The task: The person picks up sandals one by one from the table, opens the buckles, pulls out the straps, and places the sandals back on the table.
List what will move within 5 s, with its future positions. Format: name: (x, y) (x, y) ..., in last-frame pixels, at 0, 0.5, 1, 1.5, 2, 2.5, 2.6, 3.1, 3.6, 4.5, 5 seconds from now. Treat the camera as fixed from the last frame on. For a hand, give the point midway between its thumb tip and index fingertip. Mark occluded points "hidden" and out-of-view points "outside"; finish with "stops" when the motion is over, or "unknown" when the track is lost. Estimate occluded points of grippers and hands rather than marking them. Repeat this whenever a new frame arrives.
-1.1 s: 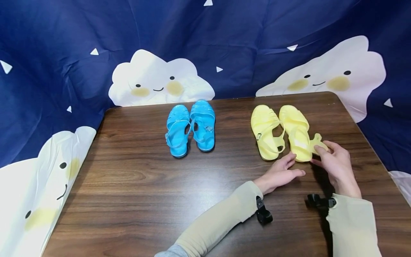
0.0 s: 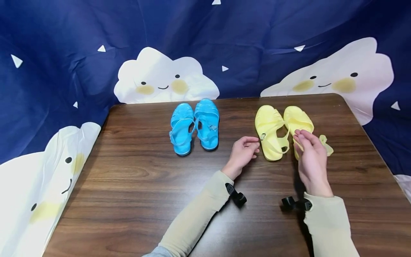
yellow sandal with metal buckle: (270, 133) (270, 133) (270, 133) (269, 134) (266, 136) (258, 138) (256, 139) (247, 144) (243, 150) (241, 156) (242, 157)
left hand: (264, 142) (264, 143) (267, 139) (269, 139) (264, 140) (255, 143) (253, 144) (243, 150) (240, 157) (238, 168) (238, 167)
right hand: (303, 132) (293, 136) (289, 138) (284, 138) (279, 142) (271, 145) (270, 146) (260, 151) (256, 156) (255, 165) (260, 154)

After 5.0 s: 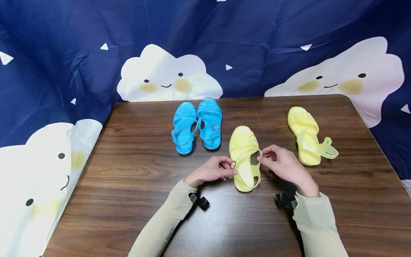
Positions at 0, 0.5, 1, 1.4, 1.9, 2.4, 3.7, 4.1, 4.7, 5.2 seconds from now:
right hand: (263, 156) (248, 157) (240, 166) (241, 167) (242, 169) (243, 169) (244, 167) (243, 164) (242, 165) (244, 159)

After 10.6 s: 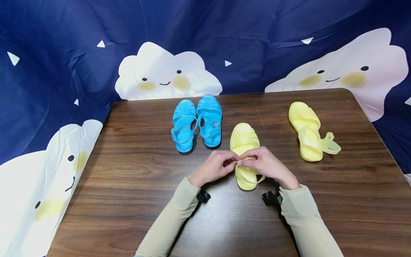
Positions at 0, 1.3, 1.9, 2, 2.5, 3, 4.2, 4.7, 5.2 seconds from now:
right hand: (243, 162) (243, 163) (243, 163) (242, 163) (243, 162) (245, 162) (245, 156) (251, 158) (250, 163)

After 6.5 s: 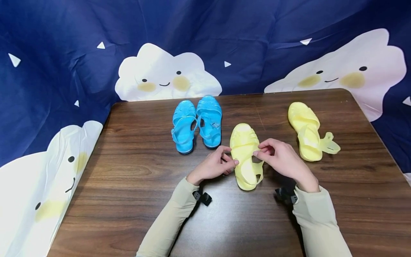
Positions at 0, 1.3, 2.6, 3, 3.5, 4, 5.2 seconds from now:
yellow sandal with metal buckle: (245, 156) (244, 156) (255, 135) (265, 132) (269, 130) stops
left hand: (239, 156) (241, 159) (251, 143) (262, 144) (267, 141) (268, 140) (256, 137)
right hand: (261, 150) (253, 165) (263, 145) (273, 142) (281, 138) (281, 137) (284, 131)

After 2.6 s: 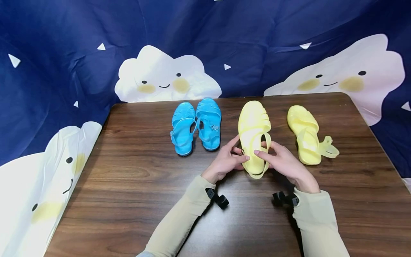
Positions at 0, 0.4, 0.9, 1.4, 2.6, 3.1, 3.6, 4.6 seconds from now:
yellow sandal with metal buckle: (254, 138) (264, 135) (268, 133) stops
left hand: (250, 146) (261, 147) (266, 144) (267, 143) (255, 139) (203, 128) (205, 137) (204, 128)
right hand: (262, 147) (272, 144) (280, 141) (280, 140) (283, 134) (310, 124) (252, 129) (228, 134)

